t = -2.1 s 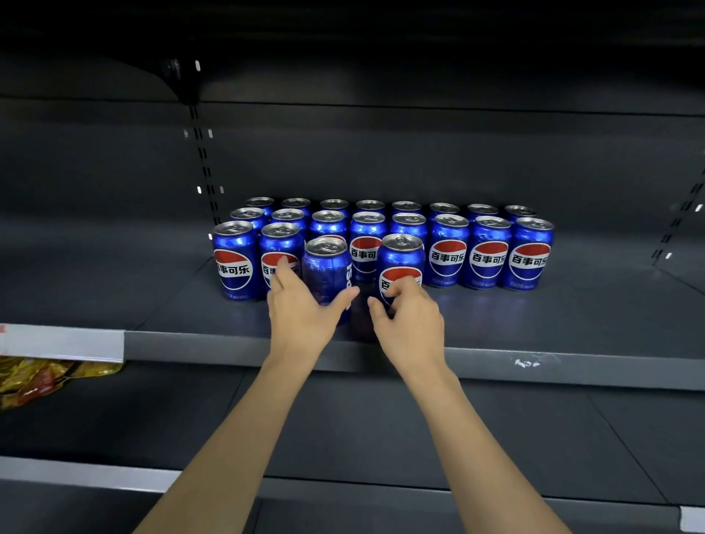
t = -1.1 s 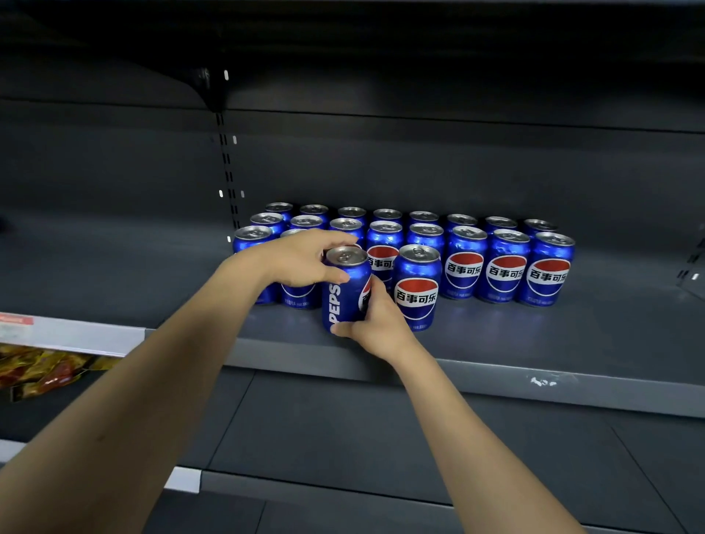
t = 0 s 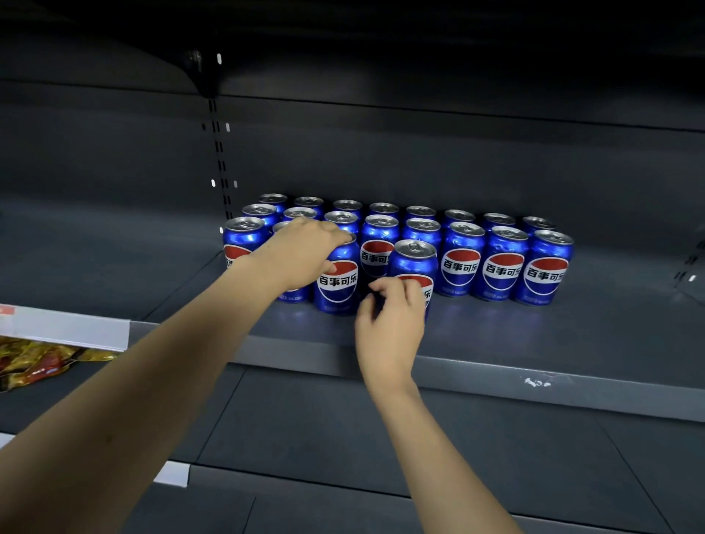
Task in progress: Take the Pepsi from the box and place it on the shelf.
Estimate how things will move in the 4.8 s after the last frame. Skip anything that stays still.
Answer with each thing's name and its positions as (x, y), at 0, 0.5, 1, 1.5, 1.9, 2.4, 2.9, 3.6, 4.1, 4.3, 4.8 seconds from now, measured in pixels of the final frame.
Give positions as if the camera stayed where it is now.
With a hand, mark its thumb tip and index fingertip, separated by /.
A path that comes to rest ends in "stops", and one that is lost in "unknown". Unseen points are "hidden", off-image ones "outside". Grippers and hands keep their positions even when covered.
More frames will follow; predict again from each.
blue Pepsi can: (412, 279) (411, 280) (386, 273) (383, 268) (383, 267) (382, 268) (382, 258) stops
left hand: (335, 262)/(353, 227) (327, 263)/(352, 225) (334, 252)/(347, 228) (331, 251)/(345, 231) (347, 261)/(350, 228) (346, 275)/(352, 223) (301, 405)/(304, 397) outside outside outside outside
right hand: (372, 298)/(373, 284) (386, 304)/(449, 269) (363, 295)/(403, 267) (359, 297)/(395, 267) (357, 297)/(396, 268) (353, 293)/(409, 265) (332, 388)/(359, 348) outside outside outside outside

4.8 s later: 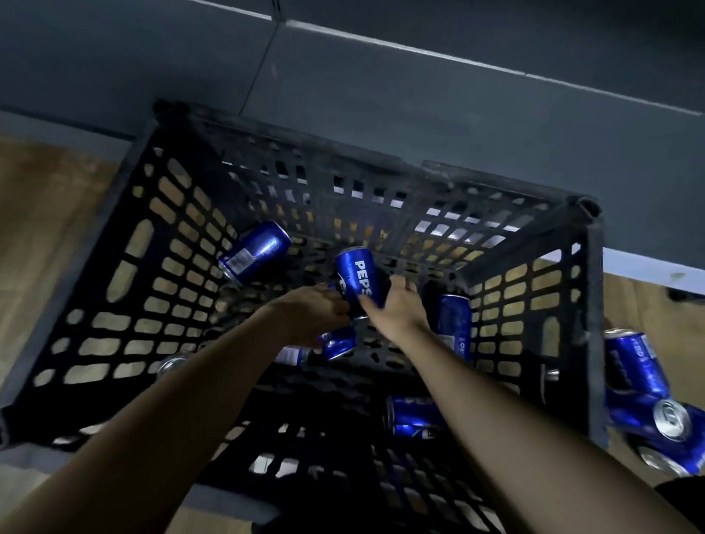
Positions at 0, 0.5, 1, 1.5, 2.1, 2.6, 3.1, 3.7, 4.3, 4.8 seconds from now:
blue Pepsi can: (334, 334) (346, 319) (332, 289) hidden hidden hidden hidden hidden hidden hidden
blue Pepsi can: (359, 280) (372, 273) (406, 280) hidden hidden hidden hidden hidden hidden hidden
left hand: (303, 356)/(327, 328) (331, 322)/(340, 313) (326, 317)/(324, 273) unknown
right hand: (361, 296)/(389, 280) (350, 288)/(388, 288) (389, 309)/(432, 282) unknown

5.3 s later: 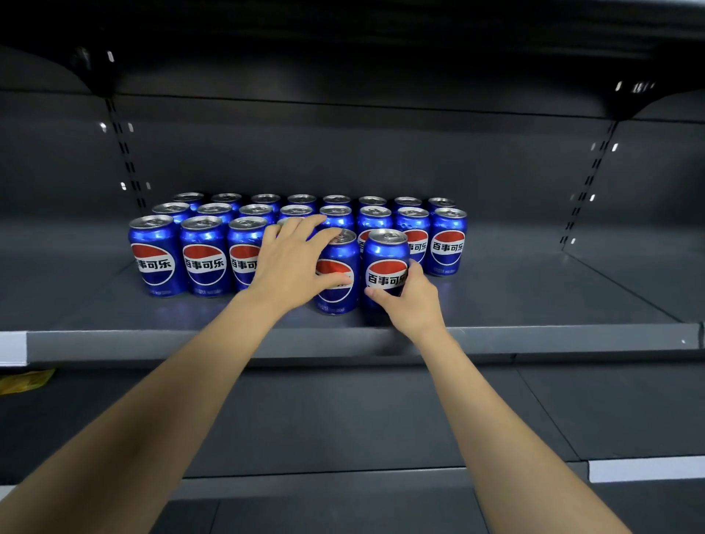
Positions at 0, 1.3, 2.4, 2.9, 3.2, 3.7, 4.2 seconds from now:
blue Pepsi can: (336, 272) (340, 259) (342, 258) (343, 257) (338, 264) stops
blue Pepsi can: (386, 271) (384, 257) (382, 257) (383, 256) (381, 263) stops
left hand: (351, 272)/(339, 220) (354, 255)/(348, 212) (352, 252)/(346, 211) (354, 264)/(346, 226) (315, 319)/(314, 297) (207, 510)/(211, 478) outside
right hand: (368, 288)/(393, 265) (365, 273)/(390, 252) (363, 273)/(394, 253) (358, 271)/(406, 244) (331, 304)/(370, 278) outside/(301, 500) outside

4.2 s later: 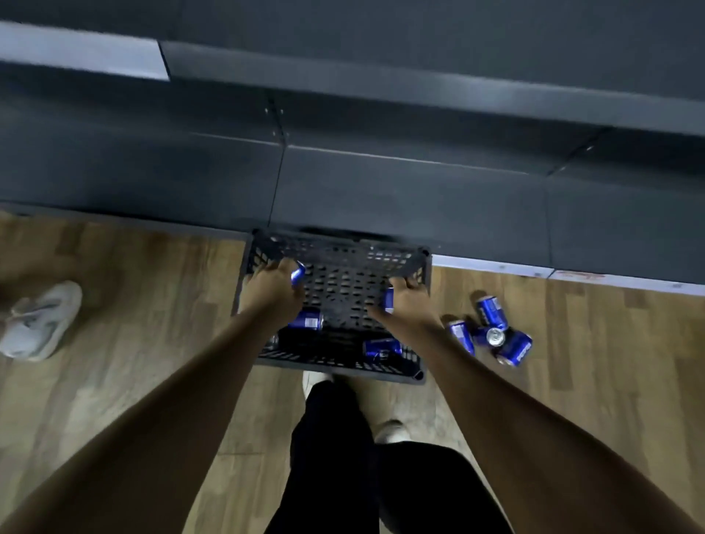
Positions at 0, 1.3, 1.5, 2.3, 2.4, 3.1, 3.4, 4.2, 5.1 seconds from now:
blue Pepsi can: (305, 320) (313, 321) (315, 318) (329, 291) (335, 280) hidden hidden hidden hidden
blue Pepsi can: (390, 299) (384, 303) (381, 303) (386, 296) (402, 290) hidden hidden hidden hidden
left hand: (296, 280)/(293, 270) (310, 330)/(312, 308) (311, 330)/(313, 310) (330, 308)/(323, 279) (337, 299)/(328, 266) unknown
right hand: (365, 301)/(392, 278) (378, 303)/(405, 294) (374, 303)/(402, 299) (375, 302)/(398, 286) (387, 297)/(412, 277) outside unknown

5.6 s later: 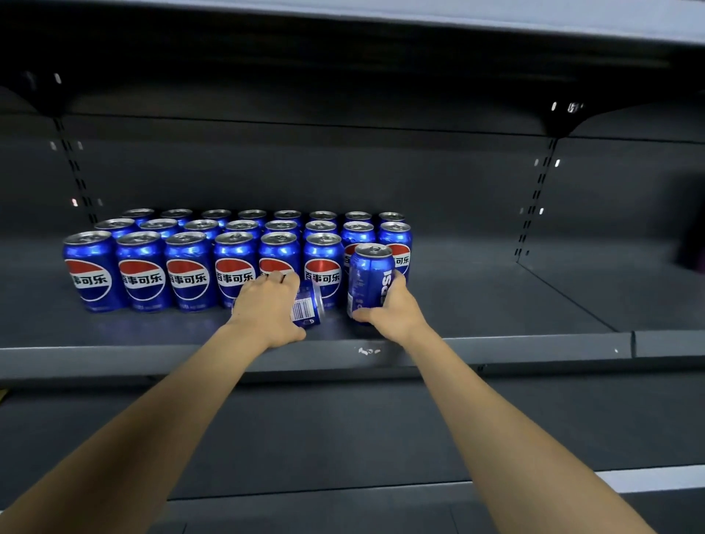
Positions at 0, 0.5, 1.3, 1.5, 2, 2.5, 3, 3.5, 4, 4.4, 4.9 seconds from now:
blue Pepsi can: (295, 305) (295, 305) (295, 306) (294, 306) (294, 307) (295, 306) (295, 305) (351, 281) (361, 270) (364, 275) (362, 291)
blue Pepsi can: (370, 284) (369, 283) (372, 283) (373, 278) (367, 272) (367, 270) (367, 269) (364, 258) stops
left hand: (305, 326)/(296, 275) (304, 327)/(294, 279) (304, 327)/(293, 276) (304, 326)/(294, 277) (303, 326)/(293, 278) (305, 325)/(293, 275) (306, 324)/(301, 273) (370, 307)/(346, 255) (389, 281)/(356, 239) (383, 295)/(360, 254) (369, 302)/(353, 294)
right hand: (352, 315)/(378, 278) (348, 315)/(383, 275) (350, 317)/(375, 285) (346, 304)/(386, 281) (348, 308)/(379, 282) (347, 305)/(378, 283) (355, 303)/(401, 269) (392, 299)/(404, 270) (350, 334)/(361, 283) (367, 315)/(374, 268) (394, 308)/(378, 253)

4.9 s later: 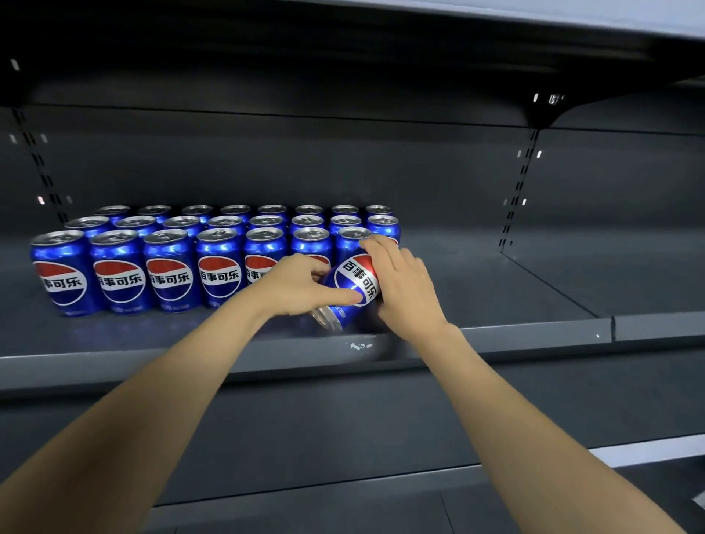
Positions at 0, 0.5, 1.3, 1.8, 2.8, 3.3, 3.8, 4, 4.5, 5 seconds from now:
blue Pepsi can: (352, 286) (380, 271) (397, 268) (396, 263) (398, 263) (398, 263) (398, 263) (398, 263) (398, 263) hidden
left hand: (360, 297)/(343, 289) (394, 293)/(361, 262) (358, 262)/(353, 219) (363, 259)/(352, 220) (301, 262)/(292, 211) (156, 283)/(132, 224) (68, 300)/(17, 238) (64, 311)/(22, 261) (80, 510)/(72, 467) outside
right hand: (385, 302)/(367, 247) (399, 232)/(388, 262) (374, 277)/(405, 252) (373, 273)/(402, 245) (320, 264)/(368, 219) (194, 292)/(234, 238) (125, 290)/(151, 231) (133, 319)/(161, 270) (104, 502)/(149, 448) outside

